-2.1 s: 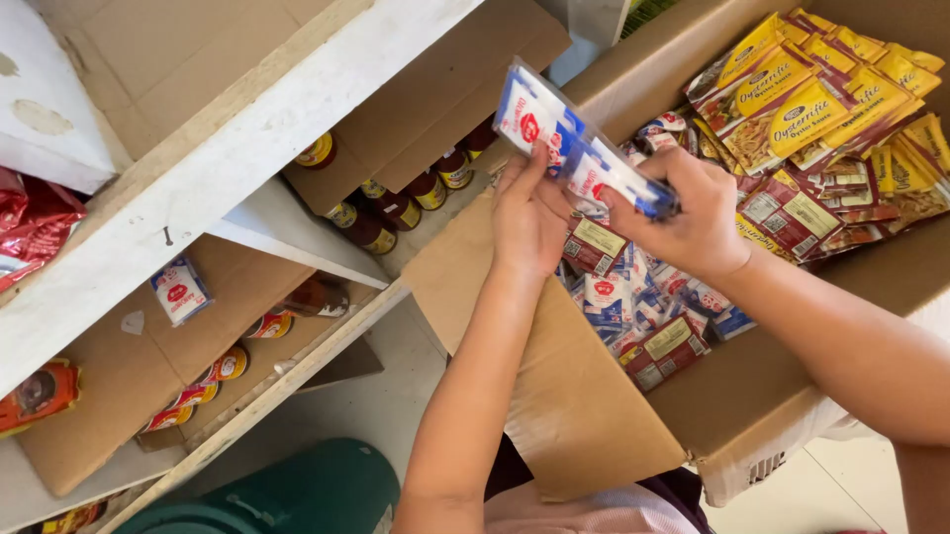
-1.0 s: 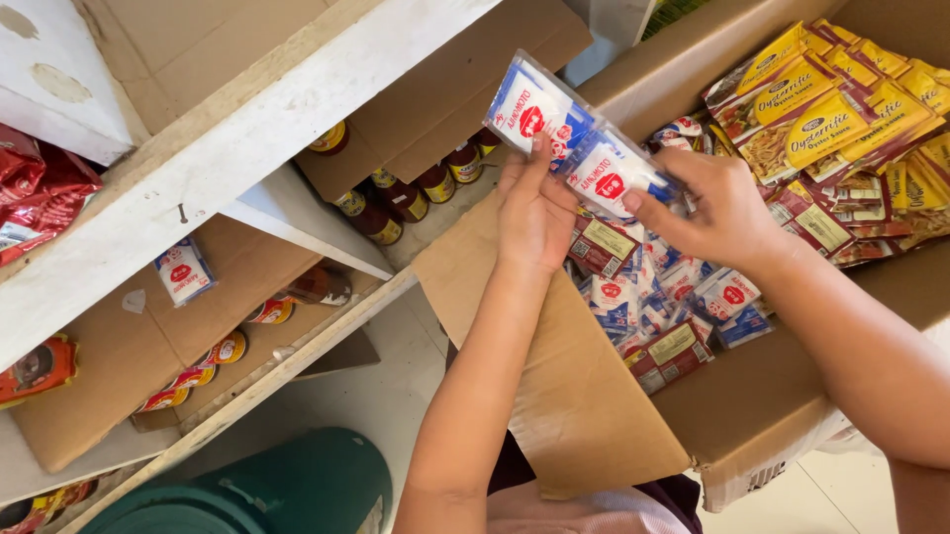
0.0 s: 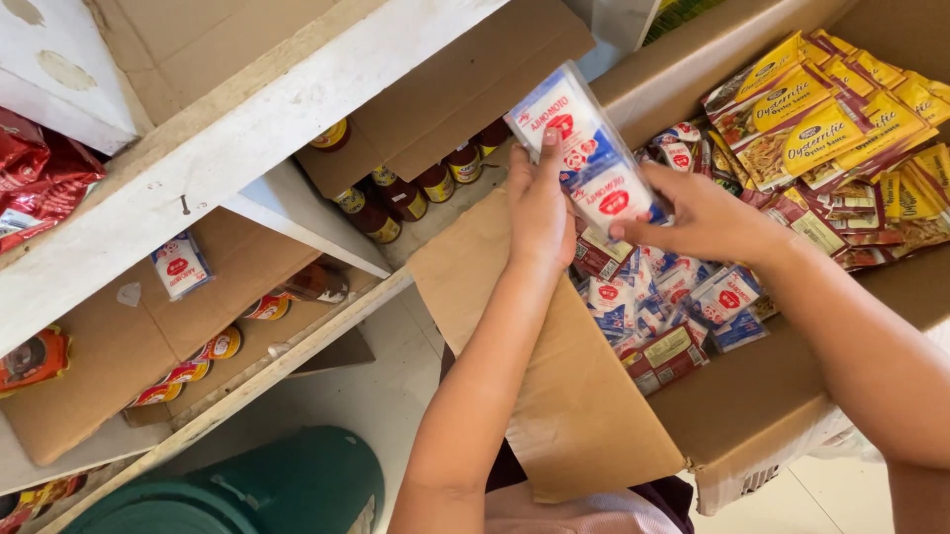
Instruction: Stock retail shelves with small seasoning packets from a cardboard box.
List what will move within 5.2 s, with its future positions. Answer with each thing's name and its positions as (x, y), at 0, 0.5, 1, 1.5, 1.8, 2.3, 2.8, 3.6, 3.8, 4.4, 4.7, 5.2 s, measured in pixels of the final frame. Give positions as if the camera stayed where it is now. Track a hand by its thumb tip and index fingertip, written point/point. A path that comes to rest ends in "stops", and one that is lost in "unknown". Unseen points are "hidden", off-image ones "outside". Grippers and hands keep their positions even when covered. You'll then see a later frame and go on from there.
folded strip of blue-white Ajinomoto packets: (585, 156) (591, 145) (634, 14) outside outside outside outside outside outside outside outside outside
left hand: (548, 136)/(553, 127) (563, 136)/(543, 108) outside unknown
right hand: (618, 233)/(617, 208) (647, 199)/(664, 153) (672, 83)/(731, 29) outside outside outside outside outside outside outside outside outside

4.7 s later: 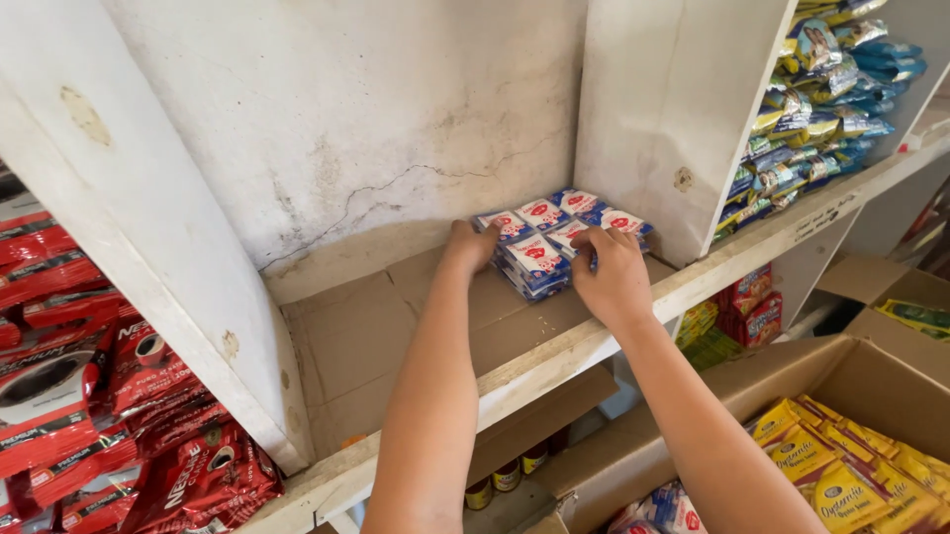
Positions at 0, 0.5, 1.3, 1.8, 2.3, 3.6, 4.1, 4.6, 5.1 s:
folded strip of blue-white Ajinomoto packets: (522, 242) (545, 246) hidden hidden hidden hidden hidden hidden hidden
folded strip of blue-white Ajinomoto packets: hidden hidden hidden (641, 418) (674, 417) (653, 417) (658, 427) (656, 418) (651, 415)
left hand: (500, 221)/(471, 226) (535, 186)/(512, 153) (664, 426)/(654, 394) (636, 401)/(627, 377) (653, 427)/(626, 390) (644, 392)/(627, 355) (655, 414)/(636, 364) (645, 398)/(625, 367) (645, 402)/(633, 373)
right hand: (585, 255)/(580, 245) (602, 232)/(599, 229) (677, 474)/(682, 470) (643, 479)/(641, 460) (682, 392)/(682, 389) (668, 409)/(669, 373) (683, 378)/(666, 368) (665, 419)/(647, 386) (654, 420)/(649, 381)

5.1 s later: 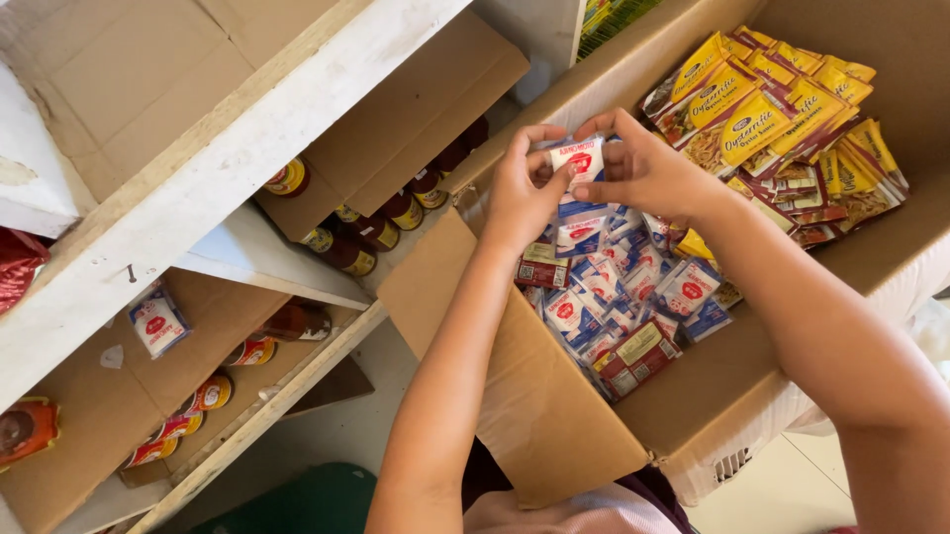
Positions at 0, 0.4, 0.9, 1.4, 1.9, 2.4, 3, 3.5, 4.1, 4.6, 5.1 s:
folded strip of blue-white Ajinomoto packets: (580, 181) (593, 186) (586, 184) (584, 188) (593, 175) (577, 154) (595, 144) (654, 103) (700, 111) (718, 102) (752, 108)
left hand: (574, 168)/(559, 135) (582, 168)/(575, 137) (571, 165)/(564, 146) (568, 159)/(565, 155) (592, 169)/(581, 148) (566, 145)/(561, 135) (593, 169)/(581, 143) (595, 220)/(602, 191) (603, 248)/(610, 203) (603, 226)/(610, 201) (578, 217)/(586, 190)
right hand: (581, 186)/(576, 141) (592, 162)/(583, 121) (609, 139)/(601, 131) (598, 152)/(596, 142) (608, 131)/(614, 127) (587, 190)/(576, 158) (592, 154)/(589, 140) (662, 90)/(656, 66) (773, 21)/(749, 12) (819, 8)/(793, 13) (857, 17)/(824, 43)

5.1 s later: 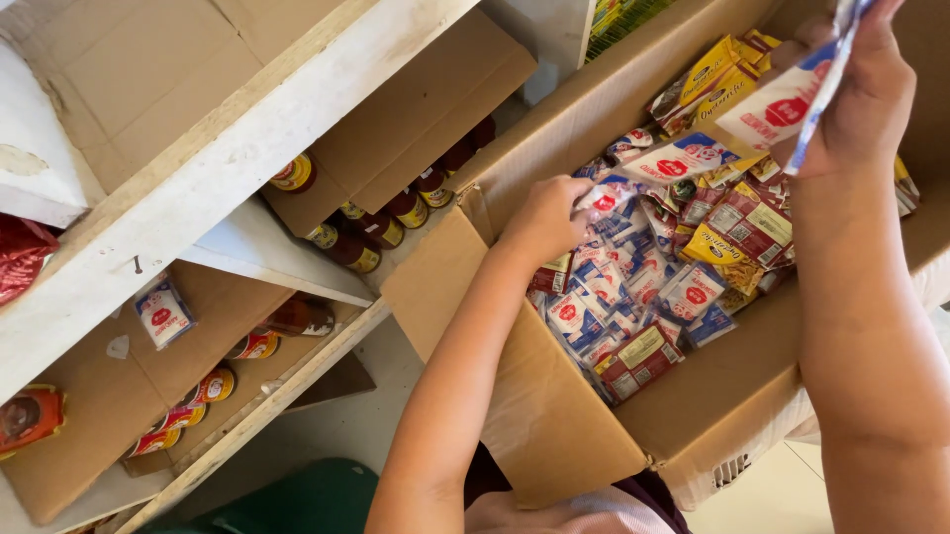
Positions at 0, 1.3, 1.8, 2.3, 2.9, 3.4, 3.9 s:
folded strip of blue-white Ajinomoto packets: (772, 110) (603, 140) (595, 150) (602, 173) (601, 172) (610, 181) (593, 178)
left hand: (590, 216)/(599, 189) (582, 141)/(587, 114) (586, 142)/(578, 107) (591, 149)/(573, 128) (604, 154)/(585, 134) (618, 167)/(603, 151) (592, 149)/(591, 151)
right hand: (885, 20)/(849, 46) (614, 156)/(605, 135) (601, 170)/(602, 140) (618, 139)/(625, 129) (617, 138)/(624, 133) (650, 101)/(653, 100) (615, 148)/(601, 122)

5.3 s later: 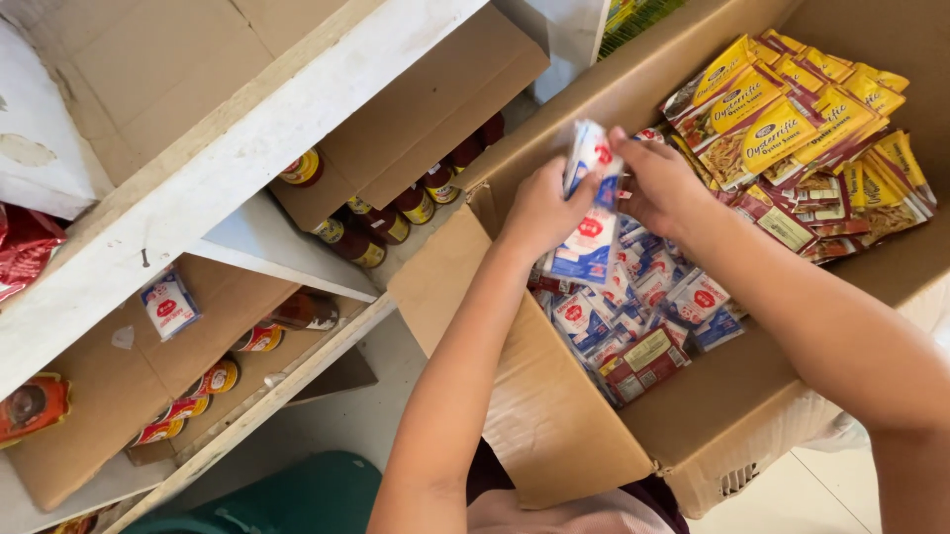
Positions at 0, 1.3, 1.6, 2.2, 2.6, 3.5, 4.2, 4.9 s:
folded strip of blue-white Ajinomoto packets: (589, 205) (547, 142) (538, 143) (560, 145) (574, 153) outside outside outside
left hand: (599, 177)/(581, 177) (535, 129)/(535, 126) (523, 131)/(529, 125) (548, 146)/(548, 131) (563, 170)/(558, 157) outside outside outside
right hand: (616, 133)/(608, 142) (564, 225)/(554, 185) (571, 198)/(559, 198) (608, 223)/(592, 194) (644, 211)/(636, 190) outside outside outside

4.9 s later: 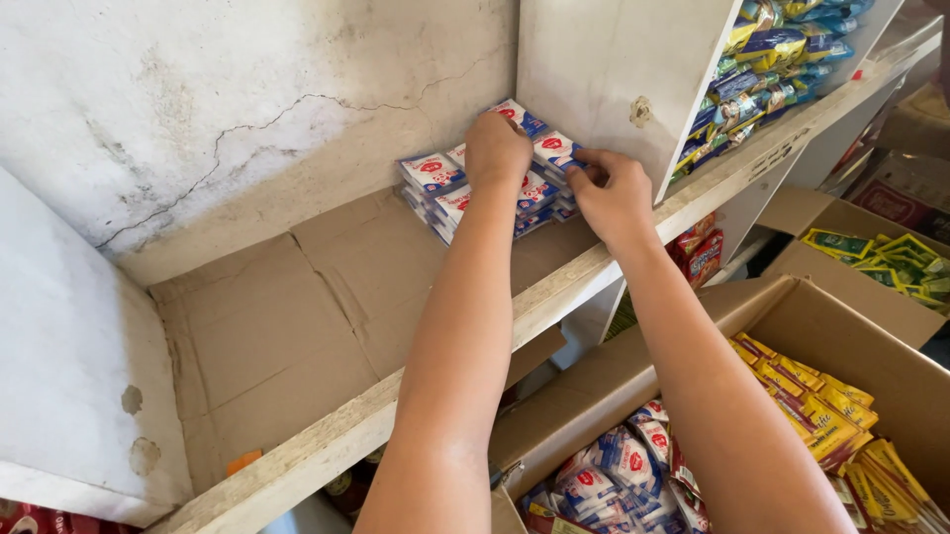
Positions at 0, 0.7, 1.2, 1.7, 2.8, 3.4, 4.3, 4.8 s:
folded strip of blue-white Ajinomoto packets: (537, 138) (539, 142) (484, 124) hidden hidden hidden hidden hidden
strip of blue-white Ajinomoto packets: hidden hidden hidden hidden hidden (640, 389) (659, 384) (621, 372)
left hand: (517, 131)/(517, 133) (510, 120)/(508, 127) (566, 107)/(549, 101) (631, 391)/(631, 358) (627, 376)/(629, 361) (621, 400)/(613, 355) (663, 434)/(659, 399) (648, 393)/(638, 360)
right hand: (571, 169)/(580, 154) (587, 171)/(595, 148) (592, 155)/(596, 141) unknown

